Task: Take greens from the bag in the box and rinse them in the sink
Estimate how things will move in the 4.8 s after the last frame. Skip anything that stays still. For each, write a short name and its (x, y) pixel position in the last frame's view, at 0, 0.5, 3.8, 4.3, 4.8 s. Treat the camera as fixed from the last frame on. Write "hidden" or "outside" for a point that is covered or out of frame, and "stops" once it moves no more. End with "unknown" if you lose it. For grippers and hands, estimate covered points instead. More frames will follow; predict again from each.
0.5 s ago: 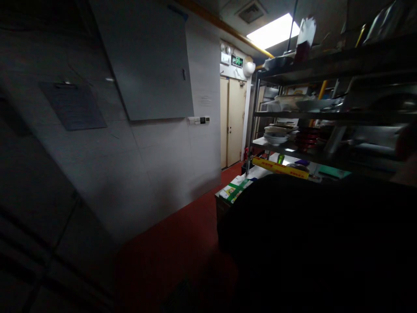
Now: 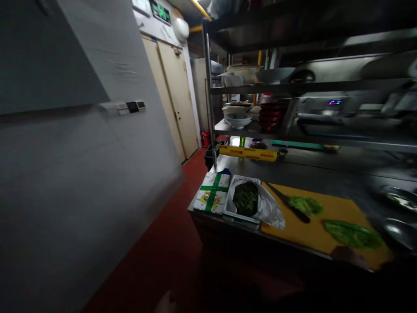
white plastic bag: (255, 202) (255, 202) hidden (248, 191) hidden

